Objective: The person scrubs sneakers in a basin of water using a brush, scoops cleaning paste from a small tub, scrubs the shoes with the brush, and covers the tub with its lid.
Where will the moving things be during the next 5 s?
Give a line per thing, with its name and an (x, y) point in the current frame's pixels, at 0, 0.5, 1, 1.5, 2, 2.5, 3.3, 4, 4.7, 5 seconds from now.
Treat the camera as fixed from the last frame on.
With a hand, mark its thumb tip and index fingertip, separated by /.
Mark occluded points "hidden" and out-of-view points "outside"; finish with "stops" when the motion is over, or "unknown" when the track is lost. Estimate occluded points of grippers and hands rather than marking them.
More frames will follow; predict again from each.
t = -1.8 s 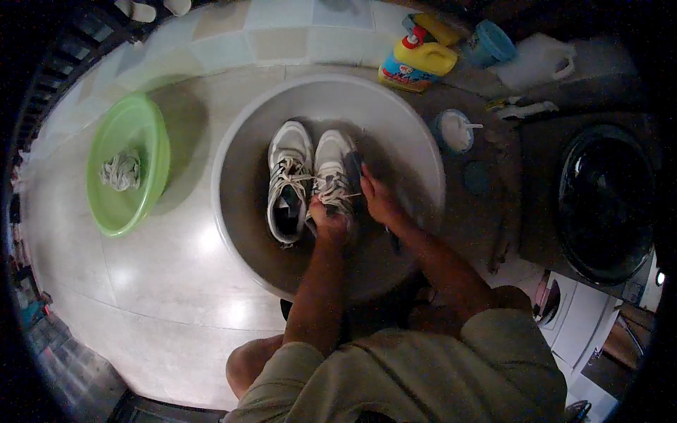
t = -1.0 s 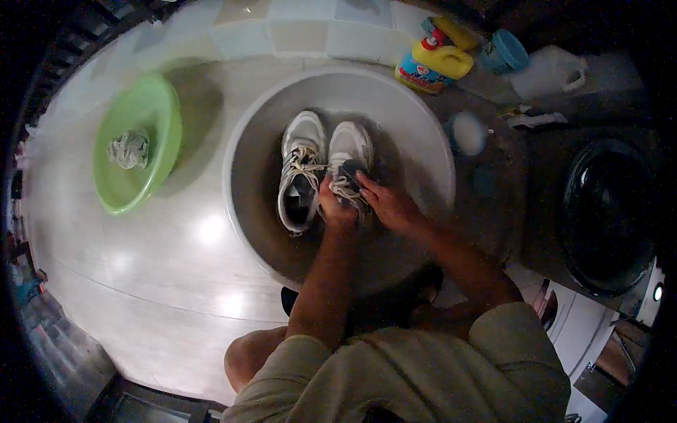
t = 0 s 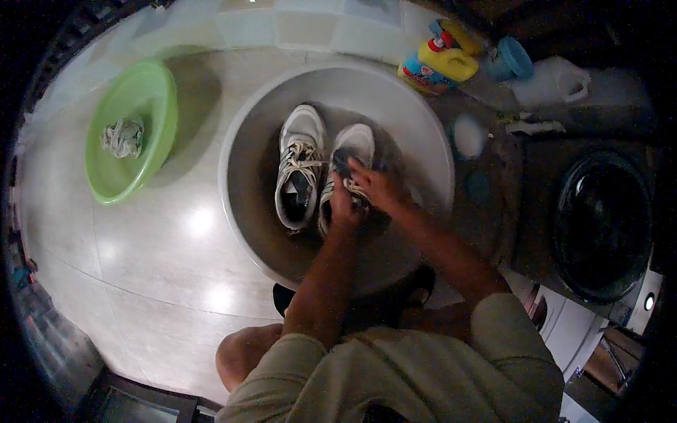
white striped sneaker: (348, 169) (348, 160) (350, 155) (349, 150) (347, 145) (347, 142) (344, 146) (353, 161) (359, 166) (356, 158)
dark scrub brush: (348, 165) (362, 167) (362, 160) (365, 162) (358, 163) (351, 156) (353, 141) (348, 117) (362, 117) (372, 108)
left hand: (330, 172)/(353, 169) (335, 174)/(351, 163) (332, 165)/(357, 158) (339, 166)/(355, 159) (338, 159)/(360, 151) (339, 158)/(363, 152) (336, 154)/(356, 145) (376, 176)/(364, 174) (374, 182)/(360, 171) (343, 164)/(363, 174)
right hand: (356, 176)/(352, 160) (374, 180)/(368, 166) (371, 172)/(366, 157) (378, 176)/(378, 160) (370, 166)/(367, 152) (362, 168)/(360, 152) (359, 150)/(356, 134) (354, 132)/(352, 120) (367, 133)/(367, 123) (373, 130)/(375, 114)

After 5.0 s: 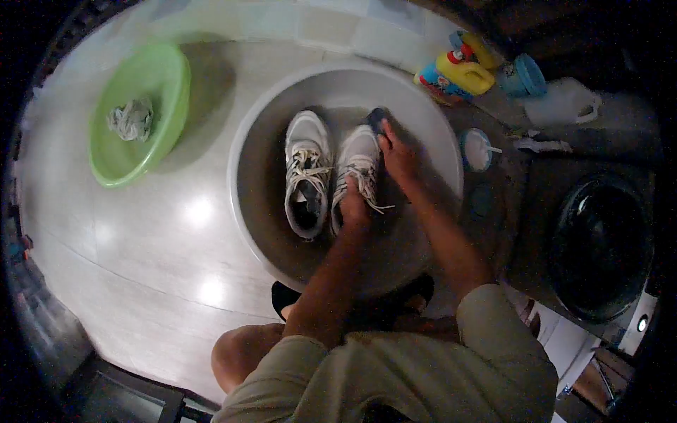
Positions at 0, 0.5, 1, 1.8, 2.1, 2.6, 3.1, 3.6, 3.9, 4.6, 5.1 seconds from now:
dark scrub brush: (380, 125) (378, 122) (368, 142) (354, 107) (360, 141) (361, 129) (360, 144) (360, 142) (367, 185) (363, 136) (362, 125)
left hand: (344, 176)/(362, 187) (342, 175)/(357, 171) (335, 174)/(348, 167) (330, 179)/(346, 172) (330, 181)/(344, 175) (348, 174)/(359, 167) (354, 179)/(373, 177) (345, 175)/(367, 172) (348, 174)/(367, 168) (354, 167)/(377, 164) (353, 171)/(369, 169)
right hand: (378, 146)/(382, 130) (378, 131)/(379, 125) (375, 151)/(376, 134) (357, 120)/(357, 108) (365, 152)/(364, 134) (365, 147)/(364, 129) (364, 158)/(361, 143) (362, 157)/(358, 142) (380, 199)/(373, 183) (366, 148)/(366, 134) (368, 142)/(368, 127)

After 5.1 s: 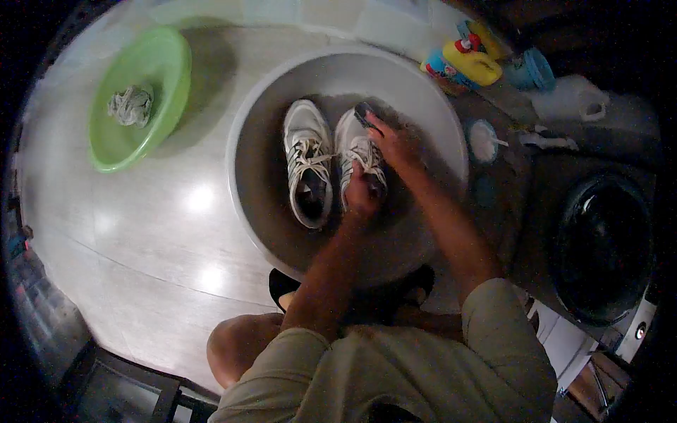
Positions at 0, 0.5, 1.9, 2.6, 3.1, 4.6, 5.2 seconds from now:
white striped sneaker: (360, 153) (359, 157) (358, 181) hidden hidden hidden hidden
dark scrub brush: (366, 116) (368, 117) (363, 129) (388, 123) (348, 157) (380, 144) (312, 217)
left hand: (355, 163)/(372, 162) (360, 169)/(372, 164) (381, 198)/(374, 192) unknown
right hand: (372, 134)/(373, 119) (373, 132)/(373, 115) (367, 140)/(368, 119) (387, 128)/(392, 113) (357, 167)/(359, 144) (377, 161)/(370, 147) (331, 227)/(319, 213)

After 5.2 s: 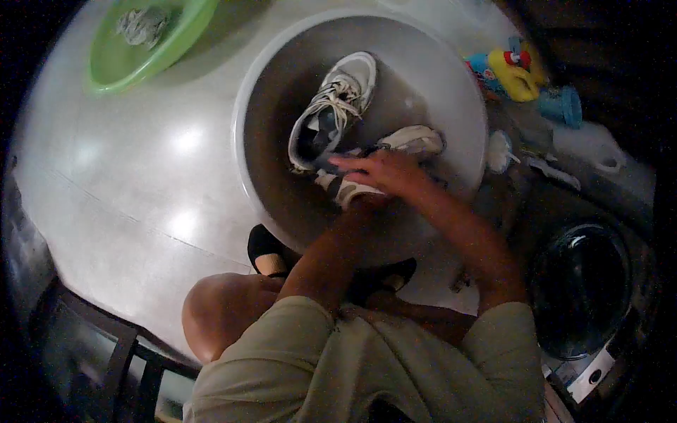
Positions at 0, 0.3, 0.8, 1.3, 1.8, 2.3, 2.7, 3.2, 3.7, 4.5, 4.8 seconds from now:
white striped sneaker: hidden hidden hidden hidden hidden hidden (369, 161) (415, 180) (451, 169) (400, 153) (394, 152)
dark scrub brush: (333, 164) (346, 164) (321, 182) (330, 174) (345, 150) (419, 131) (437, 132) (454, 126) (468, 159) (430, 122) (430, 122)
right hand: (354, 180)/(341, 162) (367, 181)/(352, 163) (344, 198)/(326, 180) (354, 185)/(339, 169) (367, 170)/(352, 150) (409, 134)/(421, 111) (430, 136)/(444, 121) (455, 134)/(452, 136) (472, 167)/(454, 169) (427, 139)/(430, 138) (495, 135)/(494, 129)

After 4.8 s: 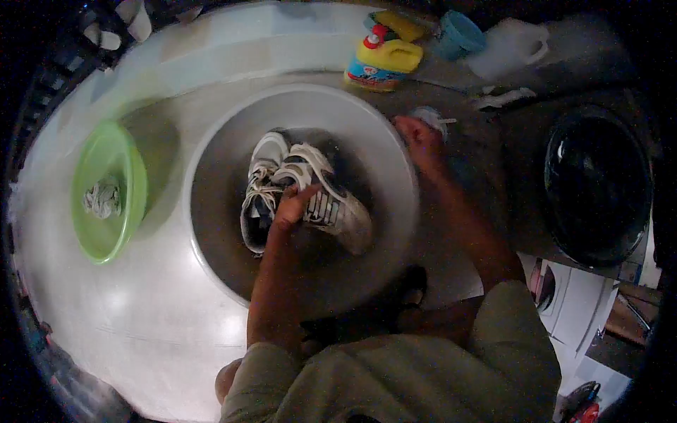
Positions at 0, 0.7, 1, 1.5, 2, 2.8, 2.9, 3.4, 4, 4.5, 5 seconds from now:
right hand: (401, 126)/(399, 120) (441, 136)/(433, 131) (463, 128)/(450, 119) (314, 171)/(306, 156) (323, 167)/(309, 151) (418, 146)/(413, 123) (432, 147)/(432, 128) (417, 154)/(418, 139) (430, 147)/(432, 129) (356, 147)/(340, 133) (333, 180)/(316, 165)

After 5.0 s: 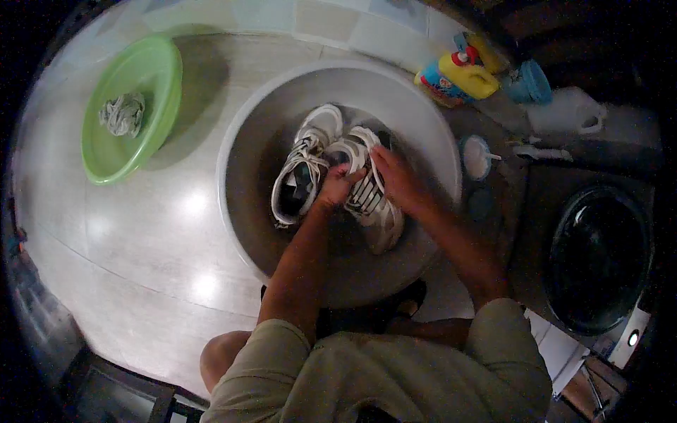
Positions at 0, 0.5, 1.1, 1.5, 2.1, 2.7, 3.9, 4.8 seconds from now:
dark scrub brush: (387, 142) hidden hidden hidden (397, 143) (383, 142) (387, 140) (374, 125)
left hand: (365, 172)/(366, 170) (352, 174)/(353, 169) (360, 172)/(361, 167) (360, 172)/(363, 168) (358, 173)/(359, 168) (353, 173)/(355, 166) (363, 174)/(367, 164) (364, 160)/(367, 155)
right hand: (385, 172)/(374, 152) (376, 162)/(375, 157) (380, 176)/(370, 153) (368, 166)/(364, 146) (392, 155)/(405, 140) (394, 159)/(387, 141) (388, 155)/(398, 130) (381, 140)/(378, 124)

